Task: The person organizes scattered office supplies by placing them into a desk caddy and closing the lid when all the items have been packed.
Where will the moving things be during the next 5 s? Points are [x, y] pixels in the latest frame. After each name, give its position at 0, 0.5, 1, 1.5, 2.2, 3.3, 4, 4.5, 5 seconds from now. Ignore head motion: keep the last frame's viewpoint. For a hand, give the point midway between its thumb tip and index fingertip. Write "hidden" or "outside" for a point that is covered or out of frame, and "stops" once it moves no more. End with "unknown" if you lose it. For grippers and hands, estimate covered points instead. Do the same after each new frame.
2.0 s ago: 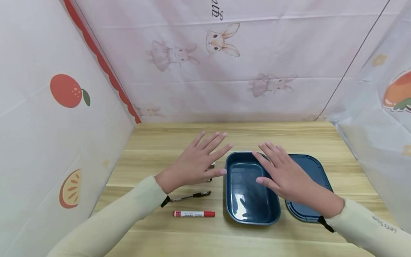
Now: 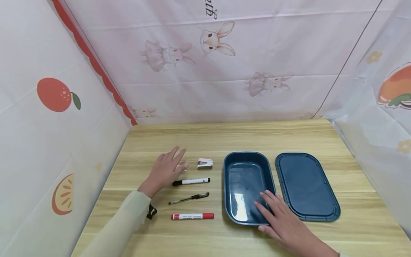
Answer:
small white eraser: hidden [180, 168] [178, 169] [178, 169] [187, 165] [218, 158] [232, 158] [239, 162] [239, 164]
left hand: [183, 157] [176, 164] [172, 170] [171, 170] [179, 166] [210, 159] [224, 158] [231, 162] [232, 162]

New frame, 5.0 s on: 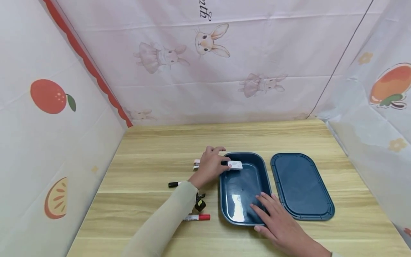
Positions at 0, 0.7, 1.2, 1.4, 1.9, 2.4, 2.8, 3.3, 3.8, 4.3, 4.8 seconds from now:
left hand: [228, 163] [228, 165] [229, 158] [232, 155] [226, 152] [213, 152] [206, 154] [197, 158] [195, 165] [194, 165] [194, 162]

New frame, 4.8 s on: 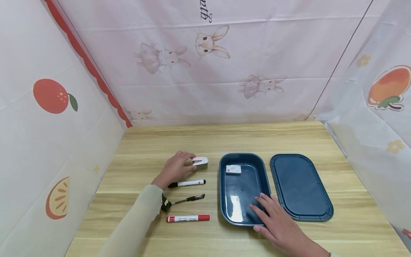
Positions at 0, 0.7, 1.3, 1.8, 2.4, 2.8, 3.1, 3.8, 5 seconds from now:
pink and white mini stapler: [200, 162] [216, 155] [233, 157] [242, 161] [248, 164] [251, 167] [252, 169] [249, 169] [248, 169]
left hand: [194, 162] [209, 154] [225, 157] [234, 161] [241, 163] [244, 166] [245, 169] [240, 170] [248, 166]

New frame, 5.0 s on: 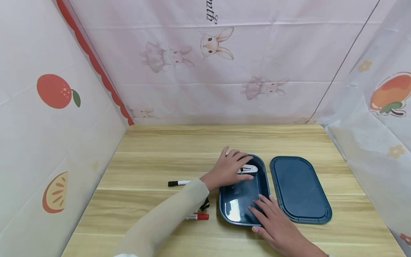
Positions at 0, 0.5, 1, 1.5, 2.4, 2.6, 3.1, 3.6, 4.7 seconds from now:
white marker with black cap: [184, 183] [184, 183] [184, 183] [184, 183] [184, 183] [184, 183] [185, 184] [185, 184] [194, 173]
left hand: [249, 166] [236, 164] [221, 163] [204, 165] [179, 173] [175, 177] [171, 183] [169, 185] [177, 178]

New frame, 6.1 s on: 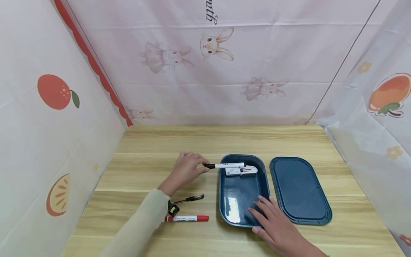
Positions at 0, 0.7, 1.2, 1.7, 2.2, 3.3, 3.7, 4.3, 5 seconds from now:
white marker with black cap: [224, 166] [241, 170] [241, 175] [241, 176] stops
left hand: [207, 167] [223, 170] [227, 173] [223, 174] [224, 174] [243, 170] [242, 172] [221, 175] [197, 178]

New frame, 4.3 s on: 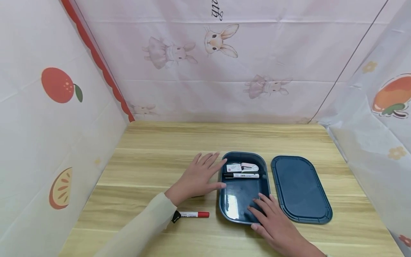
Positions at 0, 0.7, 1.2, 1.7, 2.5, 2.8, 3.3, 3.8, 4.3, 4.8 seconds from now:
black gel pen: [195, 195] [195, 195] [195, 195] [195, 195] [183, 198] [184, 198] [184, 197] [189, 190] [200, 185] [214, 182]
left hand: [223, 172] [199, 175] [187, 180] [176, 189] [168, 199] [169, 200] [168, 199] [170, 193] [181, 185] [196, 181]

